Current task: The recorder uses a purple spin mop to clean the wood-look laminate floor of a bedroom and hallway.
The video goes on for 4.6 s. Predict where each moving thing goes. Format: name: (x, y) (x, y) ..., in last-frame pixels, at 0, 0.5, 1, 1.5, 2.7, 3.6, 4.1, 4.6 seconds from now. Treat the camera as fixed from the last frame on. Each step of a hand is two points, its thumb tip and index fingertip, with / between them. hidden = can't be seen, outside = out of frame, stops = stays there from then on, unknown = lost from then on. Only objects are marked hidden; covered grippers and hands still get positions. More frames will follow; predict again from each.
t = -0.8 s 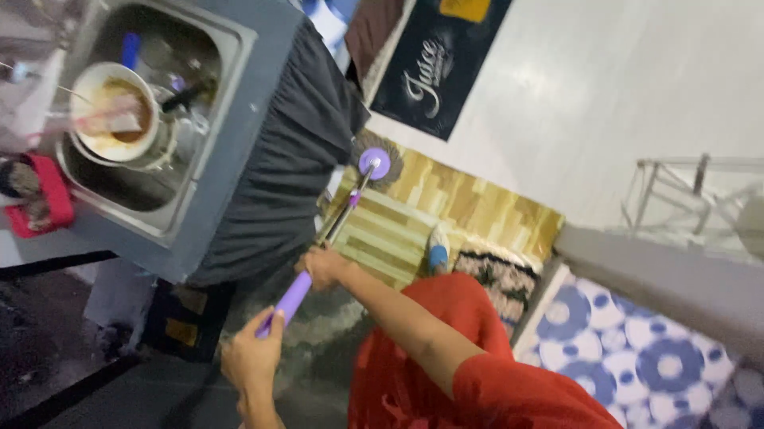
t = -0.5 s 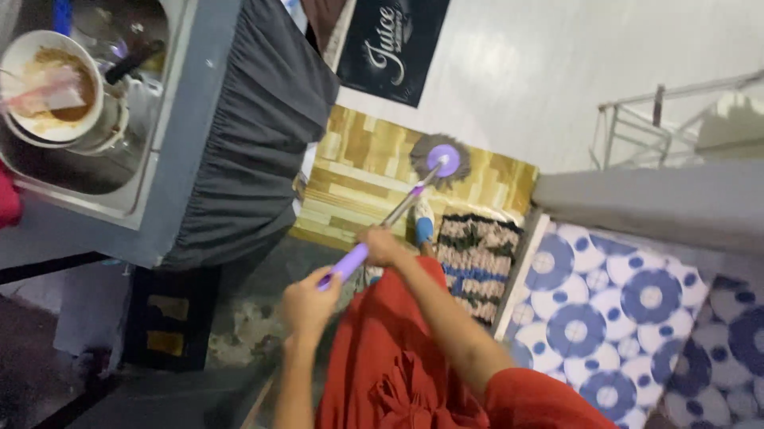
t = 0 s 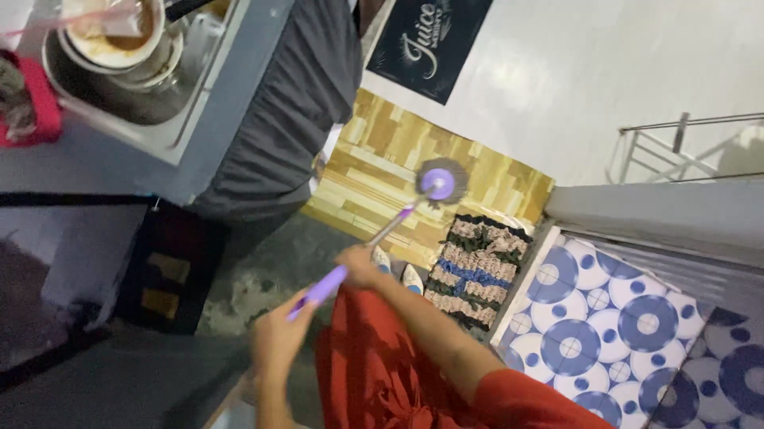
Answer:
purple spin mop: (387, 230) (338, 268) (407, 244) (297, 292) (386, 356) (434, 272) (419, 370) outside
left hand: (314, 303)/(303, 292) (267, 376)/(249, 374) (355, 323)/(345, 312) (223, 407)/(216, 398) outside/(417, 428) (321, 424)/(338, 391) outside/(385, 408) outside
right hand: (343, 274)/(340, 266) (302, 340)/(295, 328) (372, 286)/(371, 281) (265, 350)/(264, 341) outside (418, 317)/(425, 306) outside/(416, 418) outside

